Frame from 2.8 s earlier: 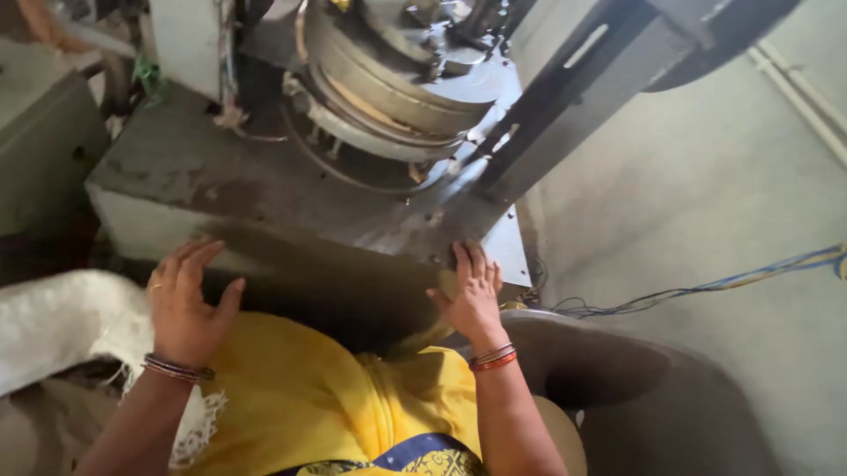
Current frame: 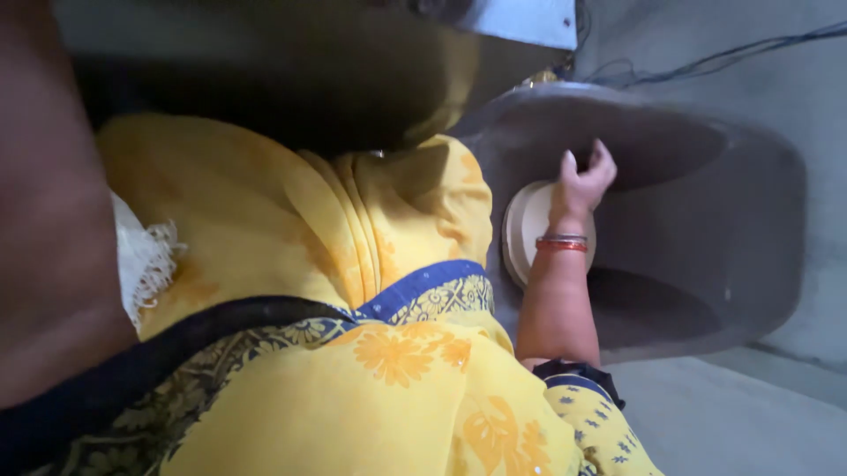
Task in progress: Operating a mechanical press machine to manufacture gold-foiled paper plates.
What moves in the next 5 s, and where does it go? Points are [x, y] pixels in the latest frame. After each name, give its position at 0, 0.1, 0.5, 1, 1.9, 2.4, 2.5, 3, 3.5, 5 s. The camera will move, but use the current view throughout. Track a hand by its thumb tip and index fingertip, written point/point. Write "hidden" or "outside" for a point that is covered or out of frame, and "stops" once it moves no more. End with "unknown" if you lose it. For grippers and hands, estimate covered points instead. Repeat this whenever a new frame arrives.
right hand: [571, 151]/[601, 138] [555, 111]/[588, 87] outside outside outside outside outside outside outside [387, 88]/[390, 67]

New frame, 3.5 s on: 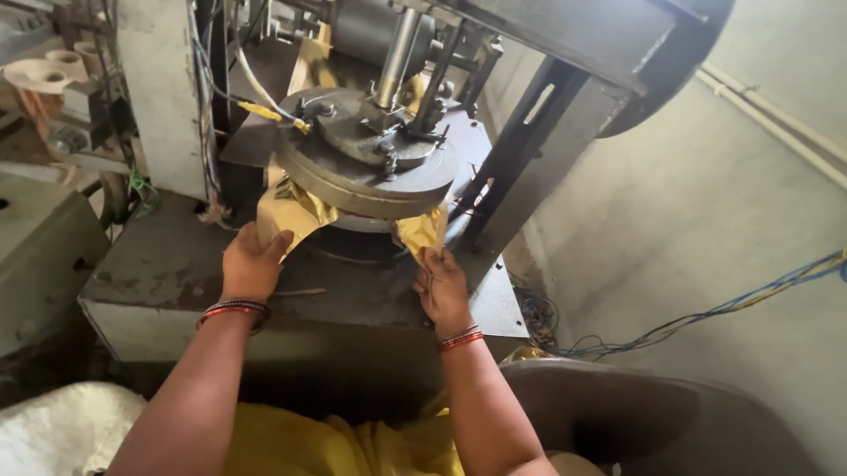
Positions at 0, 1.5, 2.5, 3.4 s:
gold foil paper sheet: [337, 218] outside hidden hidden
left hand: [288, 233]/[276, 236] outside outside [272, 291]/[270, 276]
right hand: [431, 248]/[426, 249] [417, 328]/[417, 316] [414, 328]/[418, 322] [416, 356]/[416, 334]

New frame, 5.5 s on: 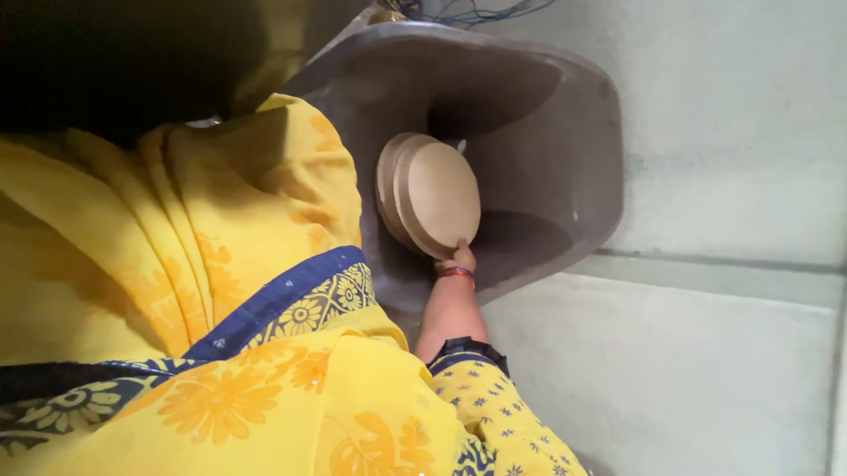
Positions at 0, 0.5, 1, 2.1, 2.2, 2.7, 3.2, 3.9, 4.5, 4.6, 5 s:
gold-foiled paper plate: [441, 197] [427, 190] [443, 218] [459, 254] stops
right hand: [469, 233]/[459, 229] [423, 230]/[449, 219] [436, 217]/[460, 211] outside outside outside outside outside outside outside outside

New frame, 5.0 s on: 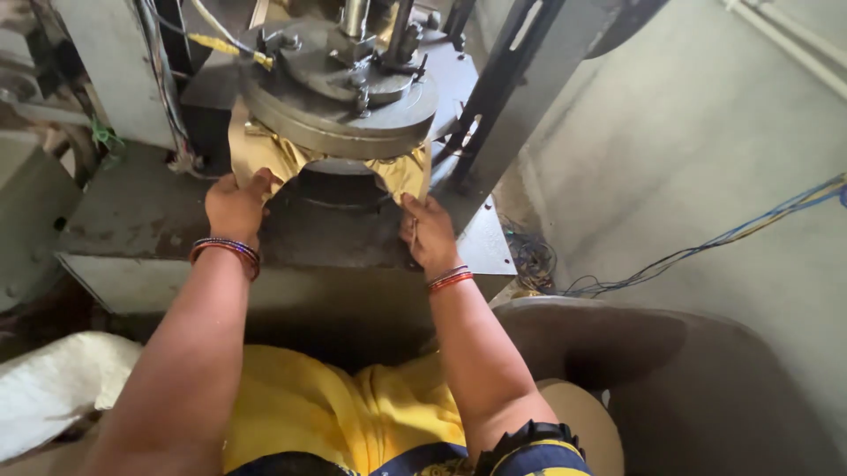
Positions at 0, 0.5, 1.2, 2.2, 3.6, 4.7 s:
gold foil paper sheet: [311, 156] [308, 256] hidden hidden hidden hidden
gold-foiled paper plate: hidden hidden hidden hidden [325, 139] [387, 404]
left hand: [266, 170]/[264, 174] [267, 275]/[273, 268] outside outside [240, 221]/[242, 211] [317, 271]/[320, 263]
right hand: [407, 194]/[408, 199] [366, 298]/[363, 295] [347, 328]/[347, 310] [411, 287]/[421, 260] [363, 207]/[370, 157] [469, 428]/[465, 417]

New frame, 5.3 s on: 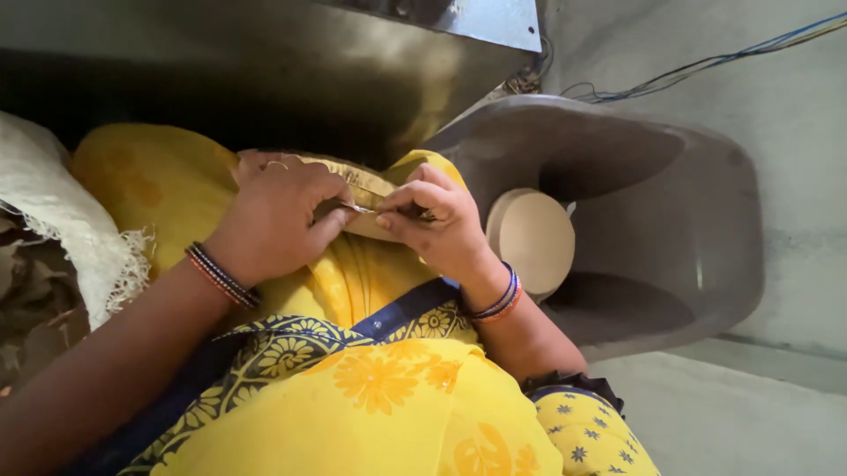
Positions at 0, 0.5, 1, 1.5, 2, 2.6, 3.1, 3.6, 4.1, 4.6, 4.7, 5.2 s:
gold-foiled paper plate: [347, 193] [321, 171] [335, 179] [560, 153] [508, 223] [511, 228] [518, 231] [531, 267] [542, 275] stops
left hand: [351, 219]/[342, 208] [354, 229]/[356, 218] [335, 217]/[336, 207] [278, 171]/[281, 156] [263, 164]/[272, 160] [257, 159]/[264, 160] [258, 168]/[267, 167] outside outside outside outside outside
right hand: [379, 222]/[385, 207] [368, 220]/[379, 215] [369, 231]/[373, 195] [630, 205]/[640, 191] [528, 269]/[540, 277] [526, 262]/[534, 274] [527, 271]/[529, 270] [568, 274]/[568, 284] [508, 102]/[524, 81] [420, 32]/[448, 8] [420, 33]/[447, 11] [428, 24]/[453, 7]

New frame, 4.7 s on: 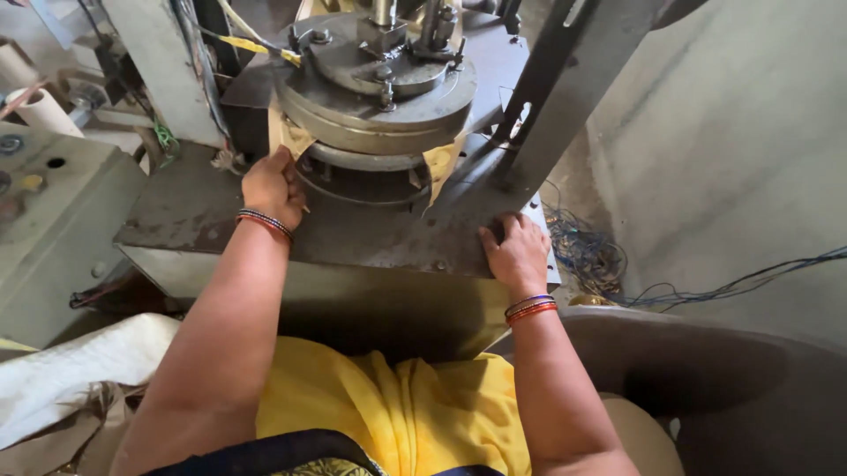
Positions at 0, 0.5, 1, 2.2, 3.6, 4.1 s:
gold foil paper sheet: [291, 135] [438, 167] [465, 155] hidden hidden hidden
gold-foiled paper plate: hidden hidden hidden hidden [376, 112] [348, 167]
left hand: [284, 145]/[288, 159] [407, 196]/[406, 191] [450, 174]/[449, 177] outside [294, 123]/[303, 114] [288, 258]/[306, 250]
right hand: [482, 230]/[500, 215] [486, 224]/[503, 213] [485, 230]/[501, 217] [506, 214]/[510, 199] [493, 230]/[507, 217] [493, 226]/[506, 214]

